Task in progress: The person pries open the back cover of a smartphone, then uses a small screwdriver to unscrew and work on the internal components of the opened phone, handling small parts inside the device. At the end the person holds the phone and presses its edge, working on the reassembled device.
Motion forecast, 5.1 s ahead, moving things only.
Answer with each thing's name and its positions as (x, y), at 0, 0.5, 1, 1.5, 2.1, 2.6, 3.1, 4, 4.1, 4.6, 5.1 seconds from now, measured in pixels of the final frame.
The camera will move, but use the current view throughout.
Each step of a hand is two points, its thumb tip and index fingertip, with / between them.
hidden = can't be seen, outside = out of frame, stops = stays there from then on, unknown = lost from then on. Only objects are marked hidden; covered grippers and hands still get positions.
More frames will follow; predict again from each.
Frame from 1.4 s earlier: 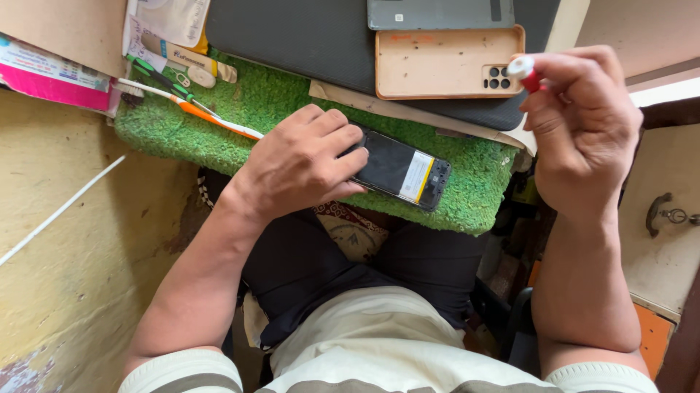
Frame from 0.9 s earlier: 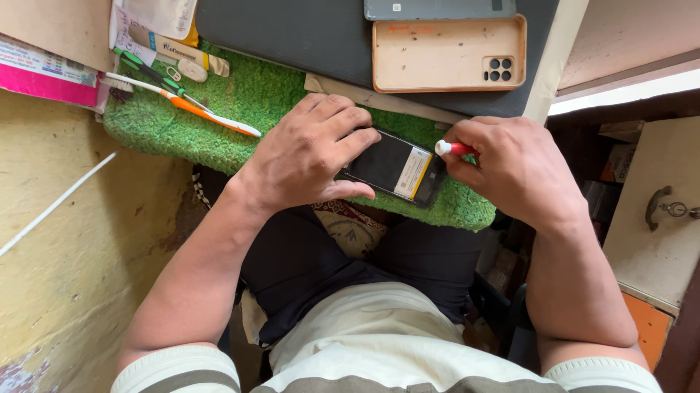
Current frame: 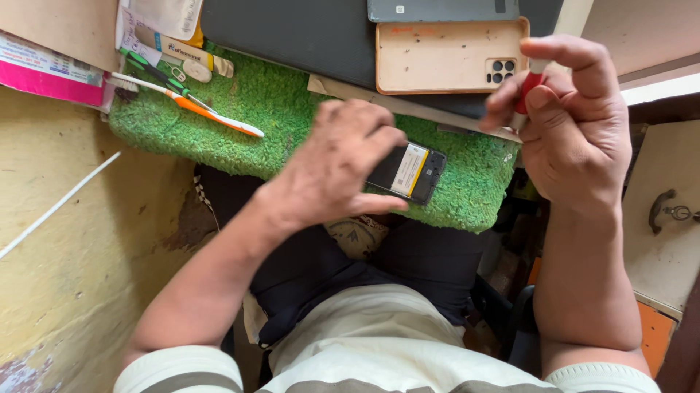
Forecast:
small red screwdriver with white cap: (528, 92) (501, 134) (495, 135) (477, 146) (472, 150) (464, 154) (468, 152) (466, 150) (466, 149) (477, 144) (475, 143)
left hand: (397, 209)/(397, 137) (421, 206)/(432, 152) (419, 204)/(430, 144) (417, 206)/(432, 139) stops
right hand: (531, 86)/(540, 37) (493, 143)/(522, 114) (491, 144)/(519, 117) (473, 150)/(499, 132) (468, 149)/(491, 141) (463, 154)/(478, 150) (469, 150)/(488, 145) (445, 163)/(464, 128) (452, 153)/(466, 122) (455, 144)/(480, 112) (453, 137)/(472, 107)

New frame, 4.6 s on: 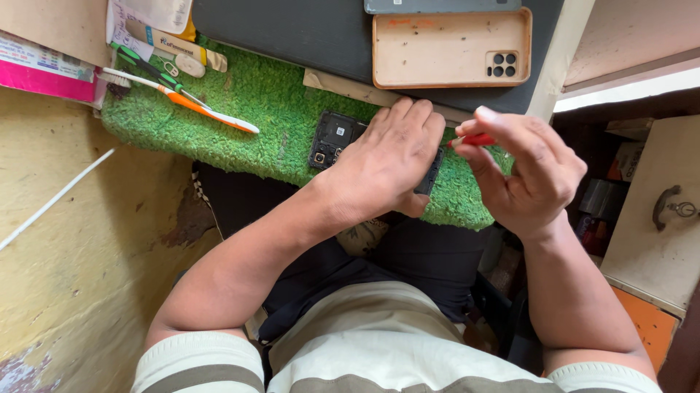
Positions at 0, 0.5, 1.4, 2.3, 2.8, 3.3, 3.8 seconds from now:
black smartphone with back cover removed: (376, 156) (376, 157) (376, 156) (376, 155) (385, 144) (425, 130) (441, 143)
small red screwdriver with white cap: (477, 140) (474, 139) (476, 132) (423, 126) (423, 126) hidden hidden
left hand: (416, 203)/(430, 135) (417, 203)/(432, 132) (414, 146)/(420, 135) (325, 176)/(335, 106) (336, 152)/(341, 124) (392, 149)/(390, 116) (401, 113)/(411, 106)
right hand: (454, 140)/(480, 107) (453, 133)/(472, 102) (464, 135)/(485, 105) (392, 203)/(398, 148) (428, 157)/(411, 136) (431, 148)/(447, 120) (438, 162)/(451, 60)

